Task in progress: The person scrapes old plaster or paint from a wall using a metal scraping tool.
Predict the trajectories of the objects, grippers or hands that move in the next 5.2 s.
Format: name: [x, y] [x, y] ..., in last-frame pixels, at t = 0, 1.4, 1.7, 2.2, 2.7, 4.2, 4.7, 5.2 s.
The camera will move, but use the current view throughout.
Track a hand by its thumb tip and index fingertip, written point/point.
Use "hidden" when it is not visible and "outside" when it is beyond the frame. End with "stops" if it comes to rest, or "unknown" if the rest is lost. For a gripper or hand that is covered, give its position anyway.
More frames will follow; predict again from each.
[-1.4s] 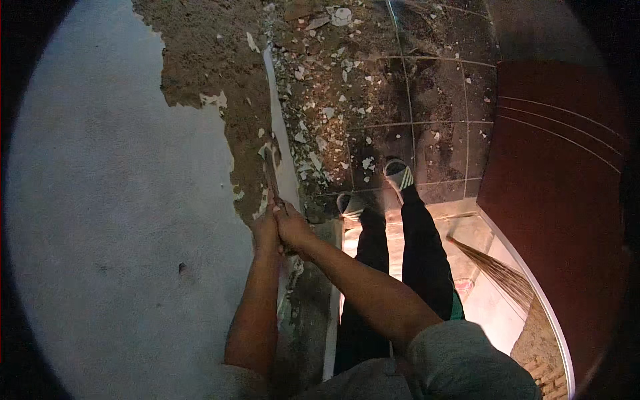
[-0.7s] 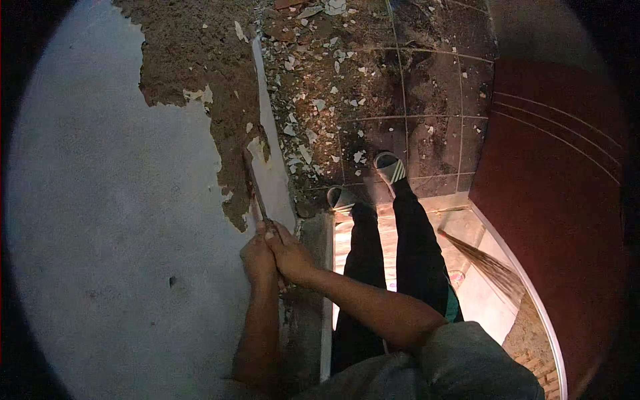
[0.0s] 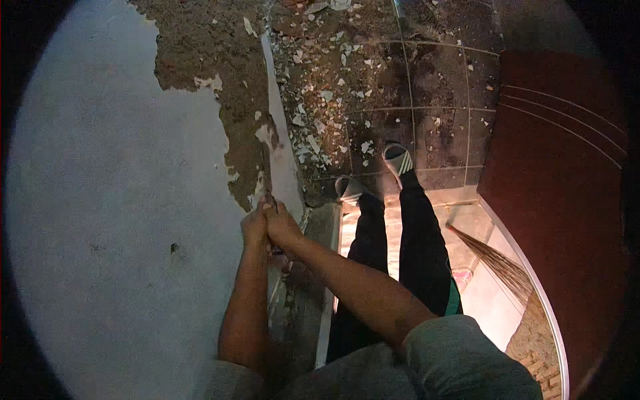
long metal scraping blade: [268, 188] [279, 179] [271, 204] [278, 195] [287, 192] [279, 170] [277, 196] [281, 171]
left hand: [258, 205]/[273, 222] [276, 199]/[286, 208] [274, 225]/[288, 227] [286, 207]/[303, 214] [298, 212]/[318, 220] [285, 186]/[300, 194] [283, 210]/[299, 214] [282, 191]/[295, 196]
right hand: [269, 211]/[272, 207] [279, 195]/[283, 196] [278, 219]/[281, 216] [295, 229]/[301, 217] [314, 232]/[313, 216] [296, 212]/[296, 195] [299, 234]/[300, 210] [295, 216]/[298, 199]

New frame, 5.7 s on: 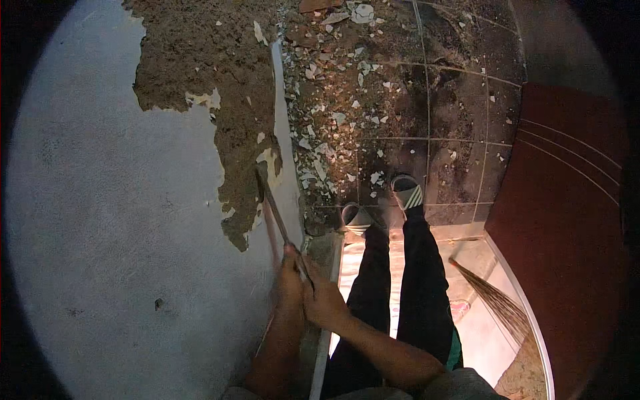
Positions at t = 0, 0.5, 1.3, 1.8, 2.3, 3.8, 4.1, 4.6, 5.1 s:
long metal scraping blade: [281, 226] [277, 226] [282, 233] [282, 213] [293, 229] [297, 233] [285, 218] [290, 221] [285, 211]
left hand: [288, 246]/[302, 253] [279, 238]/[296, 244] [283, 247]/[301, 255] [282, 237]/[295, 244] [290, 246]/[305, 256] [303, 244]/[318, 251] [286, 231]/[302, 242] [288, 232]/[302, 239] [285, 224]/[301, 231]
right hand: [304, 281]/[305, 253] [298, 277]/[299, 250] [301, 283]/[302, 260] [294, 265]/[297, 246] [298, 279]/[303, 258] [313, 271]/[315, 250] [295, 260]/[302, 239] [301, 261]/[308, 235] [299, 252]/[304, 230]

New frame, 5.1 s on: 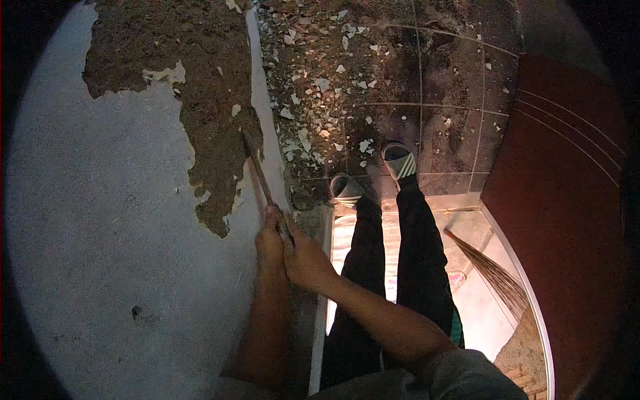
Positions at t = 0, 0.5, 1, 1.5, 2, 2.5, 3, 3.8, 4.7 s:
long metal scraping blade: [266, 190] [251, 175] [258, 166] [261, 193] [265, 240] [265, 214] [299, 266] [435, 221] [387, 171]
left hand: [267, 204]/[285, 211] [250, 195]/[273, 200] [256, 180]/[272, 192] [263, 208]/[286, 217] [268, 263]/[290, 268] [265, 228]/[282, 235] [305, 282]/[319, 279] [478, 233]/[478, 224] [357, 178]/[359, 195]
right hand: [283, 235]/[288, 209] [275, 237]/[277, 201] [268, 218]/[279, 185] [279, 242]/[289, 212] [285, 296]/[289, 264] [276, 257]/[282, 238] [319, 301]/[318, 279] [481, 249]/[472, 228] [476, 158]/[432, 136]

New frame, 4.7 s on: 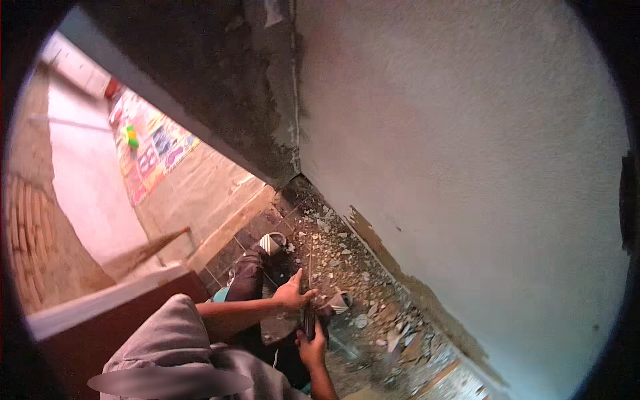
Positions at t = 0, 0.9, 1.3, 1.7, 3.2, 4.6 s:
long metal scraping blade: [309, 298] [363, 250] [363, 254] [367, 258] [359, 246] [369, 255]
left hand: [317, 291]/[299, 268] [370, 257]/[355, 231] [373, 261]/[356, 236] [376, 260]/[358, 235] [363, 233]/[344, 215] [370, 247]/[357, 232]
right hand: [300, 331]/[311, 320] [367, 297]/[371, 288] [365, 298]/[366, 298] [366, 298]/[374, 291] [366, 280]/[373, 272] [375, 285]/[377, 274]

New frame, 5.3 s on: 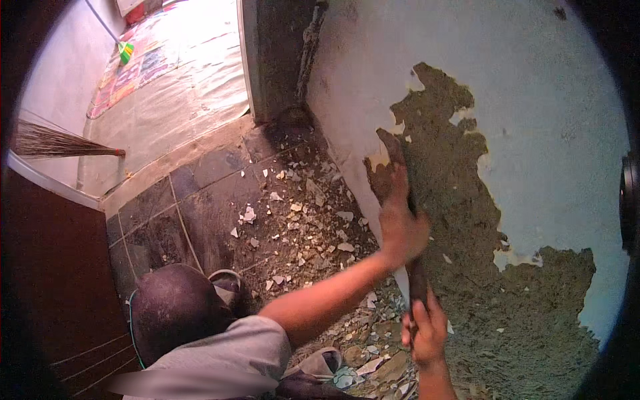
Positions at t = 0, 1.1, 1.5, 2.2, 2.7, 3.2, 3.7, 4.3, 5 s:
long metal scraping blade: [410, 228] [394, 202] [393, 197] [364, 168] [429, 229] [422, 216] [424, 212] [429, 204] [417, 175]
left hand: [419, 205]/[398, 164] [401, 177]/[381, 140] [399, 177]/[379, 140] [367, 141]/[351, 111] [435, 222]/[419, 163] [427, 201]/[415, 149] [429, 204]/[416, 145] [436, 202]/[432, 140] [428, 167]/[407, 108]
right hand: [420, 298]/[420, 280] [401, 280]/[416, 263] [397, 277]/[413, 260] [374, 231]/[384, 218] [413, 333]/[430, 316] [416, 306]/[421, 296] [409, 313]/[420, 299] [407, 310]/[408, 298] [413, 289]/[424, 271]

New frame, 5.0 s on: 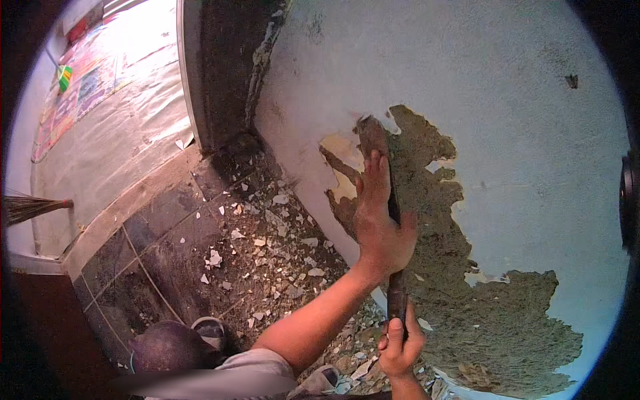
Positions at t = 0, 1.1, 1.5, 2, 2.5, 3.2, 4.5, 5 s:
long metal scraping blade: [392, 220] [394, 240] [396, 240] [403, 237] [435, 247] [434, 251] [418, 233] [418, 231]
left hand: [402, 213]/[383, 156] [405, 232]/[386, 178] [407, 236]/[388, 182] [409, 231]/[393, 178] [448, 242]/[436, 181] [442, 225]/[433, 167] [422, 193]/[417, 144] [418, 187]/[403, 140]
right hand: [398, 322]/[403, 299] [401, 335]/[399, 309] [399, 339]/[399, 314] [414, 331]/[417, 306] [433, 349]/[440, 317] [435, 335]/[439, 305] [420, 297]/[410, 301] [430, 321]/[434, 289]

